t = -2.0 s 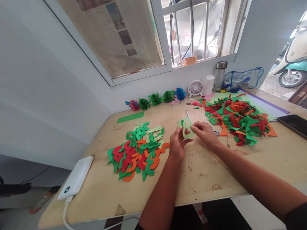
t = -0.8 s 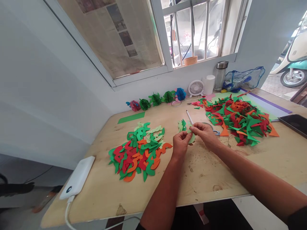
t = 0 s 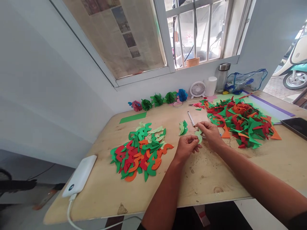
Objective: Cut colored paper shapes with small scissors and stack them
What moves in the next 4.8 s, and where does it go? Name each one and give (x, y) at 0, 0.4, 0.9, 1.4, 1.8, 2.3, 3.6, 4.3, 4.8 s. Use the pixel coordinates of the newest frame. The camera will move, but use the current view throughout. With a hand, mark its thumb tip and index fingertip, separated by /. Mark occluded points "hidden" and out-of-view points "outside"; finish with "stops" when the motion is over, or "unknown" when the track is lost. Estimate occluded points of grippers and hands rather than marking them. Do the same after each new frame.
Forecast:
light green paper cutout: (199, 136) (194, 132) (172, 134) (153, 136) (157, 135) stops
dark green paper cutout: hidden hidden hidden hidden hidden (200, 129) (196, 136) (196, 136) (193, 136)
left hand: (202, 139)/(200, 141) (198, 136)/(195, 138) (178, 133)/(178, 133) (156, 138)/(155, 142) (169, 141)/(169, 147) (195, 141)/(195, 142) (196, 137)/(192, 131) (194, 135)/(193, 139) (191, 135)/(191, 138)
right hand: (197, 123)/(196, 128) (201, 120)/(197, 124) (202, 120)/(198, 124) (200, 122)/(197, 124) (195, 126)/(192, 129) (194, 130)/(191, 129) (194, 128)/(196, 133) (197, 124)/(196, 129) (209, 116)/(206, 119)

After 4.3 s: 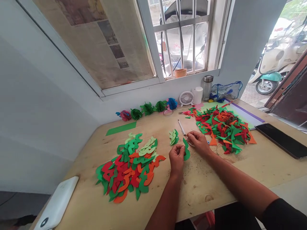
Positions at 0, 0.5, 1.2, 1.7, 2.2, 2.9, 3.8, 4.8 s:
small scissors: (206, 143) (206, 143) (194, 138) (207, 126) (214, 122) (207, 126) (207, 123) (199, 131)
thin roll of tape: (197, 138) (197, 138) (197, 138) (197, 139) (191, 131) (193, 134) (191, 135) (191, 137)
left hand: (185, 146)/(184, 149) (182, 145)/(182, 148) (179, 151)/(181, 148) (201, 149)/(201, 146) (194, 140)/(195, 140) (196, 142)/(197, 141) (193, 139)/(194, 133) (191, 139)/(194, 134)
right hand: (187, 135)/(186, 139) (197, 126)/(195, 128) (196, 142)/(196, 140) (202, 128)/(203, 131) (207, 123)/(207, 127) (199, 129)/(200, 131) (203, 125)/(200, 127) (198, 130)/(198, 139)

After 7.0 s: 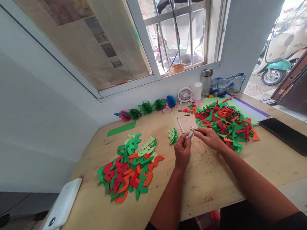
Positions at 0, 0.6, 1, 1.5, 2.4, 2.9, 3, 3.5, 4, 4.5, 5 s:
thin roll of tape: (189, 136) (189, 138) (189, 137) (189, 138) (188, 140) (188, 140) (188, 140) (187, 140) (185, 139) stops
right hand: (194, 133)/(198, 139) (192, 135)/(197, 141) (192, 134)/(197, 139) (192, 135)/(198, 140) (191, 137)/(197, 141) stops

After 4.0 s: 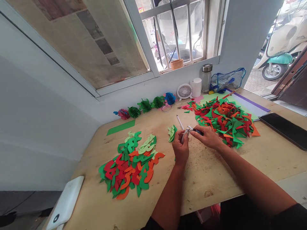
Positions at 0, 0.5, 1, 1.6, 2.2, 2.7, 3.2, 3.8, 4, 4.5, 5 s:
small scissors: (194, 130) (193, 132) (193, 133) (197, 126) (201, 125) (189, 134) (187, 139) (187, 140) (187, 141) (186, 141) (185, 142)
thin roll of tape: (184, 136) (184, 137) (184, 137) (187, 135) (195, 133) stops
left hand: (187, 134)/(186, 132) (188, 134)/(186, 132) (188, 134)/(186, 132) (189, 134)/(187, 132) (201, 136)/(199, 129) (182, 134)/(183, 132) (181, 136)/(181, 136) (181, 137)/(180, 137) (181, 137)/(180, 136) (182, 137)/(175, 132) (181, 139)/(175, 132)
right hand: (191, 133)/(197, 137) (189, 135)/(195, 139) (190, 134)/(196, 139) (192, 130)/(197, 130) (198, 127)/(201, 127) (187, 137)/(193, 135) (184, 142)/(190, 139) (184, 143)/(189, 140) (184, 144)/(188, 140) (184, 145)/(189, 142) (183, 146)/(189, 143)

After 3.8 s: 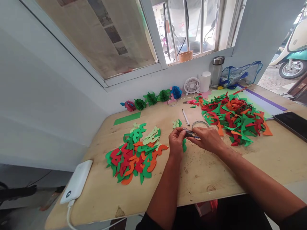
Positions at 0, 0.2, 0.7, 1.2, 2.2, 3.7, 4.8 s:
small scissors: (191, 134) (191, 135) (191, 135) (189, 136) (189, 137) (189, 138) (186, 140)
left hand: (186, 130)/(185, 131) (186, 130)/(185, 130) (187, 131)/(180, 125) (186, 132)/(180, 125) (186, 134)/(181, 126) (186, 134)/(181, 128) (184, 136)/(179, 130)
right hand: (189, 137)/(194, 135) (189, 138)/(193, 135) (188, 138)/(194, 136) (188, 139)/(193, 137) (187, 141)/(193, 138) (187, 141)/(194, 139) (186, 143)/(193, 141)

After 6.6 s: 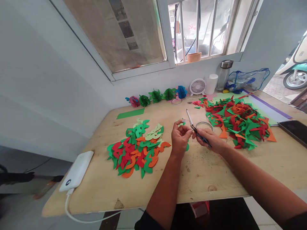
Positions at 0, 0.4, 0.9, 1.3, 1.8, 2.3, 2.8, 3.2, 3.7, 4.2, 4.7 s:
dark green paper cutout: (187, 146) (187, 146) (187, 146) (187, 146) (187, 146) (187, 146) (187, 146) (187, 146) (187, 146) (189, 141) (191, 136)
small scissors: (200, 134) (208, 124) (207, 128) (213, 133) (222, 139) stops
left hand: (193, 131)/(185, 122) (190, 129)/(181, 122) (190, 132)/(182, 121) (192, 133)/(184, 121) (194, 134)/(186, 121) (195, 136)/(188, 124) (195, 136)/(188, 126) (194, 134)/(188, 125) (179, 129)/(173, 121) (189, 144)/(188, 126) (186, 143)/(183, 125)
right hand: (197, 129)/(194, 138) (203, 124)/(206, 128) (202, 126)/(204, 127) (196, 131)/(194, 131) (197, 133)/(198, 136) (198, 134)/(198, 137) (199, 133)/(198, 136) (202, 129)/(201, 131) (201, 129)/(199, 129) (201, 132)/(198, 130) (197, 133)/(195, 126)

